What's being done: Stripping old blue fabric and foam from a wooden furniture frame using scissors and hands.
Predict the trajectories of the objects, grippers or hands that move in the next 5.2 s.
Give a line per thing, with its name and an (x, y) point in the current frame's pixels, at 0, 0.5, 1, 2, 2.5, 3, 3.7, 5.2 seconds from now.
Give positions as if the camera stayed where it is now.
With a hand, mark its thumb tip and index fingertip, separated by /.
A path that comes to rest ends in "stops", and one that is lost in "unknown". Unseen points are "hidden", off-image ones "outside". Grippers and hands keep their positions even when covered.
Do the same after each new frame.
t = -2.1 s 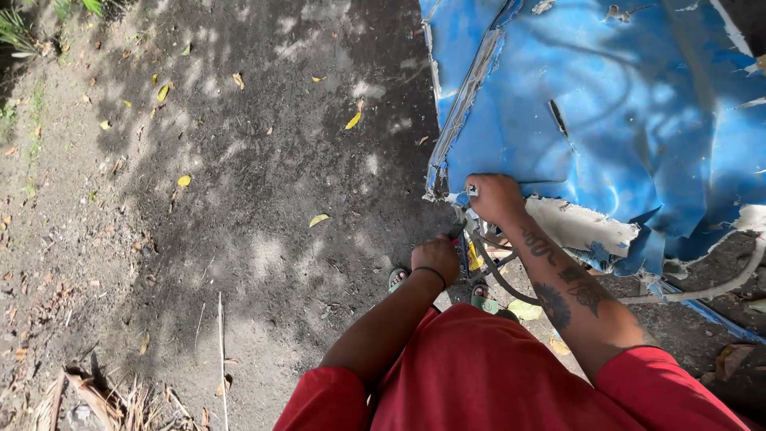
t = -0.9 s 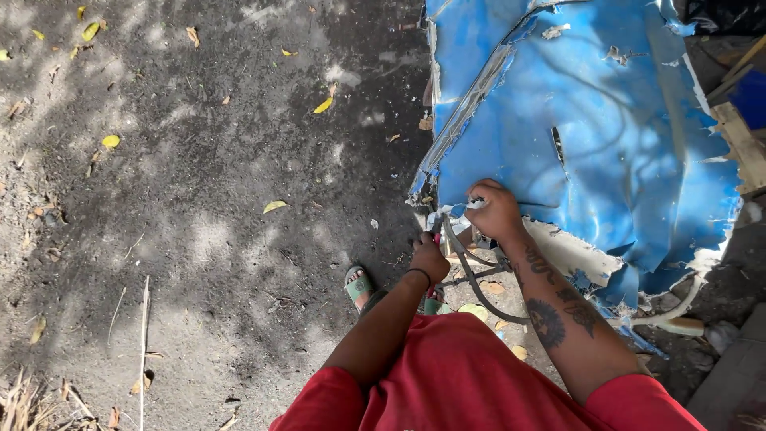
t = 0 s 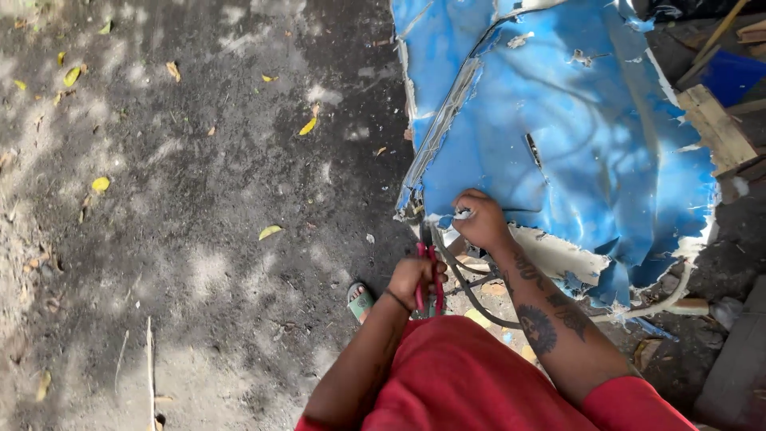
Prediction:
red-handled scissors: (427, 257) (424, 254) (427, 252) (423, 238) (419, 241) (417, 242) (413, 230) (415, 225)
torn blue fabric cover: (557, 138) (555, 135) (547, 134) (542, 132) (546, 134) stops
left hand: (431, 281)/(438, 265) (430, 282)/(422, 260) (432, 270)/(435, 260) (430, 260)/(425, 246) (425, 261)/(428, 250) (425, 266)/(426, 250) (411, 254)/(421, 239) (417, 235)/(418, 230)
right hand: (460, 221)/(458, 217) (461, 217)/(463, 218) (462, 214)/(461, 214) (463, 214)/(471, 204) (466, 213)/(475, 203) (471, 210)/(481, 198) (473, 211)/(481, 200) (476, 207)/(486, 191)

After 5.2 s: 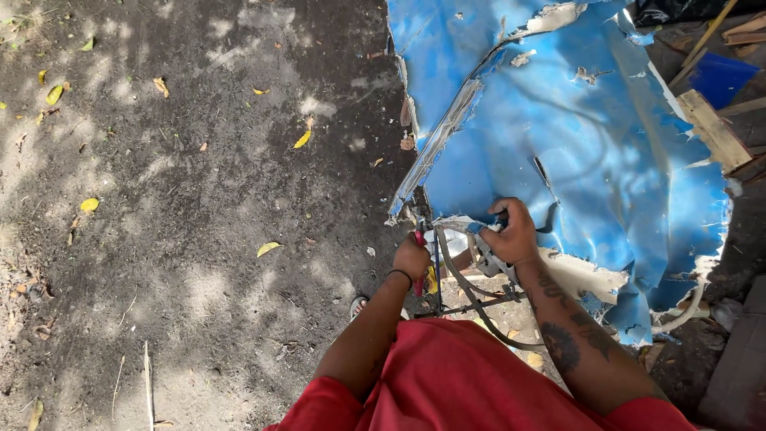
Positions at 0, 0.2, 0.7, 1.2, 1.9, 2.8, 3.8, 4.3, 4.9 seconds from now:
red-handled scissors: (420, 242) (420, 251) (425, 248) (430, 256) (428, 245) (410, 238) (412, 239) (417, 235) (420, 232)
torn blue fabric cover: (560, 150) (560, 149) (560, 149) (560, 148) (558, 150) (548, 133) stops
left hand: (422, 253)/(423, 247) (421, 268)/(417, 257) (426, 267)/(424, 255) (434, 270)/(440, 262) (438, 265)/(426, 250) (414, 254)/(413, 244) (417, 248)/(413, 243) (422, 251)/(416, 234) (425, 245)/(420, 240)
right hand: (485, 226)/(495, 210) (486, 225)/(495, 209) (486, 225)/(495, 208) (490, 221)/(500, 206) (492, 216)/(507, 200) (485, 216)/(504, 199) stops

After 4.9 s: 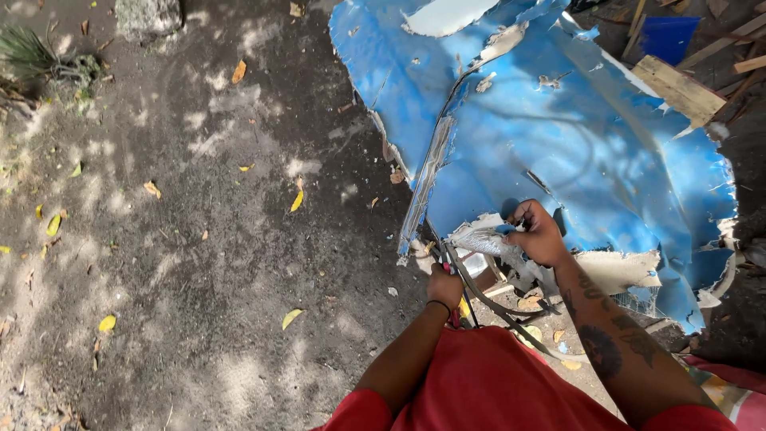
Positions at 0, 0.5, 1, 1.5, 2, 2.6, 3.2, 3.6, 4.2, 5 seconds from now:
red-handled scissors: (446, 268) (447, 268) (445, 268) (431, 277) (445, 273) (444, 269) (431, 291) (459, 271) (456, 296) (447, 266)
left hand: (455, 279)/(448, 275) (457, 281)/(448, 275) (454, 283)/(442, 274) (442, 279)/(442, 276) (454, 289)/(441, 278) (453, 284)/(443, 278) (443, 304)/(444, 293) (461, 280)/(472, 266) (460, 314)/(458, 301) (459, 273)/(444, 267)

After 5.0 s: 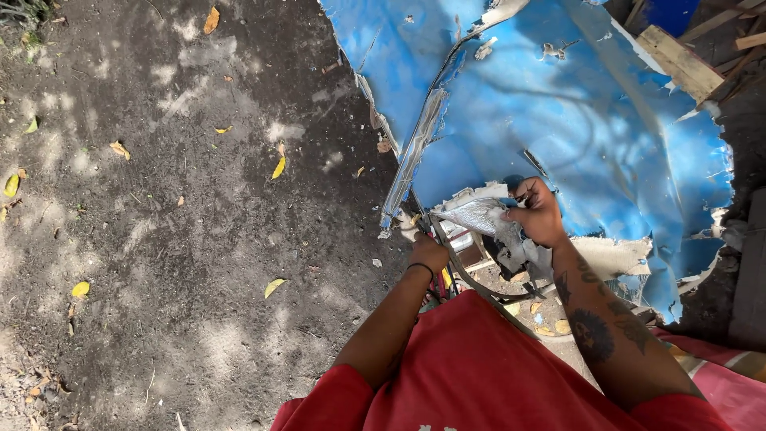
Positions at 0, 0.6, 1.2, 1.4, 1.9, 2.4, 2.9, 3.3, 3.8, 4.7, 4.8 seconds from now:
red-handled scissors: (432, 243) (421, 248) (423, 235) (422, 237) (405, 243) (423, 252) (410, 240) (409, 234) (413, 234) (361, 294) (353, 289)
torn blue fabric cover: (539, 120) (535, 120) (538, 120) (540, 118) (540, 123) (544, 119) (536, 126) (542, 122) (554, 124) (548, 131) (543, 125)
left hand: (444, 251)/(429, 244) (432, 261)/(433, 249) (435, 248)/(424, 239) (427, 248)/(427, 241) (417, 254)/(413, 245) (427, 239)/(414, 228) (415, 246)/(421, 233) (425, 239)/(416, 234) (426, 240)/(418, 231) (362, 287)/(363, 288) (352, 281)/(352, 283)
right hand: (497, 214)/(516, 192) (498, 213)/(518, 193) (501, 214)/(521, 192) (500, 213)/(521, 190) (503, 213)/(525, 193) (505, 215)/(525, 193) (503, 220)/(525, 198) (505, 220)/(525, 200) (507, 221)/(526, 203) (529, 208)/(552, 189) (528, 205)/(542, 187)

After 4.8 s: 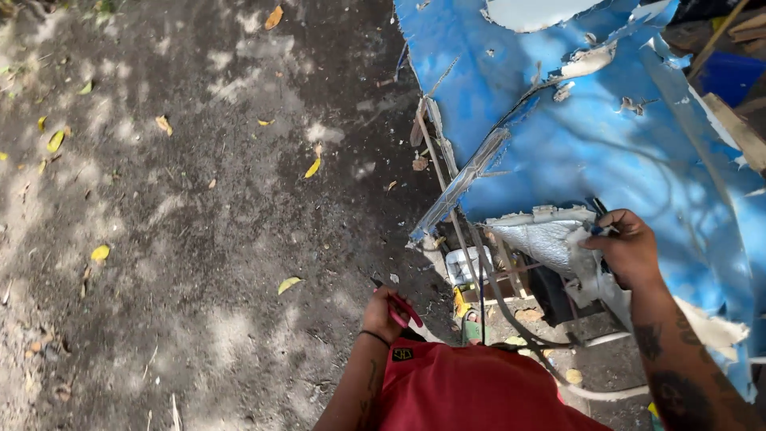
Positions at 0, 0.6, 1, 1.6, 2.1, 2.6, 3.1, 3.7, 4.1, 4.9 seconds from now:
red-handled scissors: (396, 302) (381, 252) (431, 211) (562, 182) (539, 213) (424, 256) (451, 247) (464, 258) (427, 241) (460, 248)
torn blue fabric cover: (608, 168) (561, 157) (568, 161) (575, 163) (587, 162) (584, 169) stops
long gray and blue trim strip: (473, 168) (473, 168) (475, 165) (567, 166) (551, 178) (531, 181) (541, 180) (541, 178) (548, 174) (549, 172)
left hand: (395, 294)/(396, 296) (389, 257)/(393, 251) (431, 225)/(440, 216) (573, 185)/(572, 180) (550, 206)/(545, 209) (441, 255)/(431, 252) (467, 266)/(454, 250) (477, 267)/(460, 254) (436, 263)/(440, 241) (473, 264)/(457, 244)
right hand: (583, 243)/(600, 226) (557, 250)/(561, 232) (552, 253)/(565, 230) (569, 237)/(597, 215) (543, 254)/(557, 230) (501, 300)/(512, 270) (559, 238)/(575, 266) (557, 247)/(570, 268) (561, 245)/(570, 261) (560, 245)/(568, 261)

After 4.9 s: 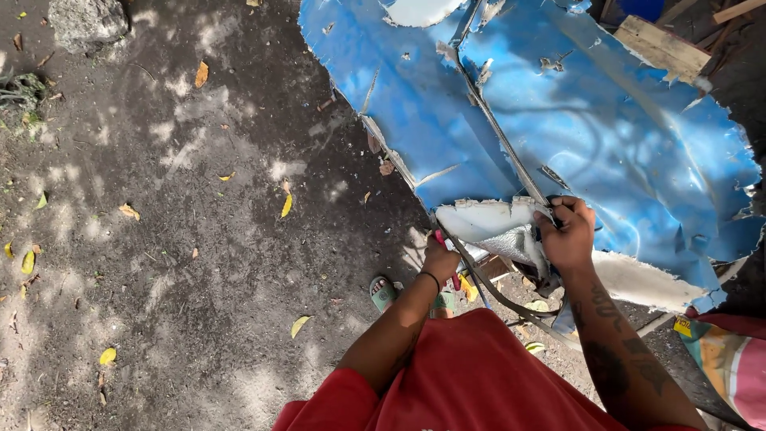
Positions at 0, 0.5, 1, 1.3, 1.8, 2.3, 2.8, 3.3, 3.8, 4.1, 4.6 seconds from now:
red-handled scissors: (442, 242) (443, 242) (432, 247) (423, 255) (442, 250) (438, 250) (428, 262) (443, 252) (405, 252) (431, 232) (436, 231)
long gray and blue trim strip: (505, 144) (506, 143) (506, 143) (509, 140) (523, 139) (532, 135) (540, 129) (541, 129) (544, 129) stops
left hand: (458, 254)/(438, 238) (457, 253)/(442, 244) (445, 257)/(441, 243) (433, 273)/(431, 255) (452, 263)/(443, 250) (445, 263)/(447, 250) (442, 269)/(434, 262) (450, 263)/(447, 252) (416, 256)/(415, 251) (441, 247)/(428, 227) (442, 242)/(441, 231)
right hand: (536, 214)/(548, 227) (535, 212)/(547, 223) (535, 214)/(548, 225) (535, 215)/(549, 228) (547, 212)/(560, 233) (556, 207)/(558, 218) (554, 209)/(557, 203) (559, 209)/(558, 218) (559, 211)/(561, 207) (561, 211)/(564, 209) (562, 212)/(564, 216)

